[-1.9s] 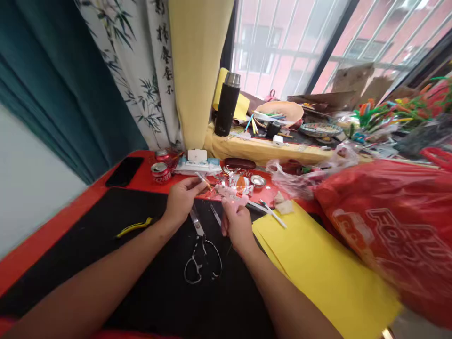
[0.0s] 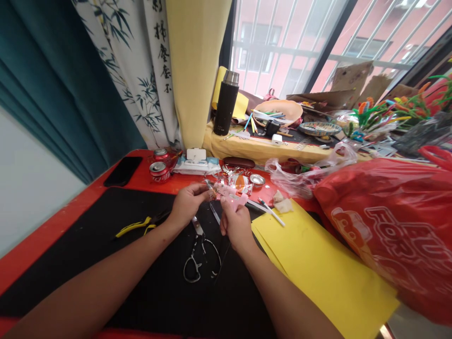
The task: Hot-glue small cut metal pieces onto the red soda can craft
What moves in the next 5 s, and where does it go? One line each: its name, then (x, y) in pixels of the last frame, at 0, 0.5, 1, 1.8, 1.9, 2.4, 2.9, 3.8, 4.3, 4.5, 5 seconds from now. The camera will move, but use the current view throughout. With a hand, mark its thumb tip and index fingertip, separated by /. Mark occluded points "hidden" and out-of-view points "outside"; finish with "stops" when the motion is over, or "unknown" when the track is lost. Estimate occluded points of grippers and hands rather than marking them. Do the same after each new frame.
small cut metal strip: (210, 186) (210, 186) (210, 186) (208, 184) (209, 184) (213, 189) (216, 196) (222, 195) stops
left hand: (220, 193)/(214, 191) (221, 194)/(215, 192) (222, 194)/(215, 191) (214, 187)/(209, 187) (215, 187)/(210, 187) (219, 190)/(214, 191) (225, 199)/(219, 196) (227, 200)/(222, 200) (226, 201)/(223, 206) (225, 203)/(223, 209) (224, 204)/(221, 213)

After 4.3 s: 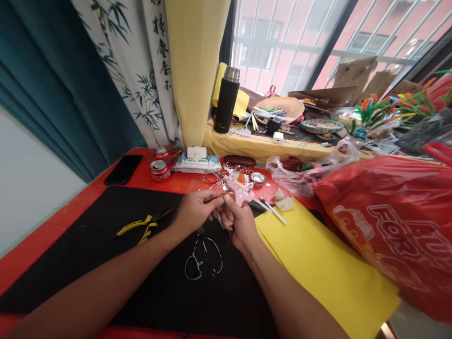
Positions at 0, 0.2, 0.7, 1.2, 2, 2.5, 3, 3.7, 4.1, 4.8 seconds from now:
left hand: (227, 200)/(224, 204) (226, 201)/(223, 208) (225, 202)/(222, 212) stops

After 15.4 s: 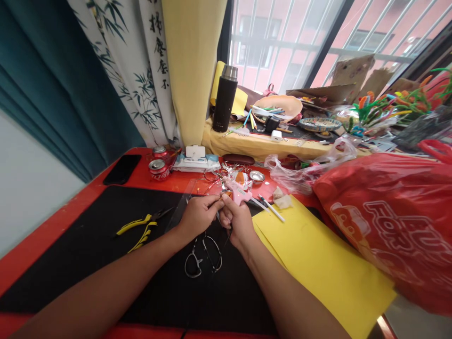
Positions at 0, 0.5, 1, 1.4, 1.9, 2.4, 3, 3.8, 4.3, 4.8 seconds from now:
left hand: (222, 202)/(222, 210) (222, 201)/(222, 209) (222, 201)/(222, 210) (222, 201)/(223, 209) (220, 199)/(224, 204) (220, 199)/(225, 203) (220, 199)/(225, 200) (221, 200)/(225, 203) (222, 200)/(223, 208) (221, 197)/(224, 203)

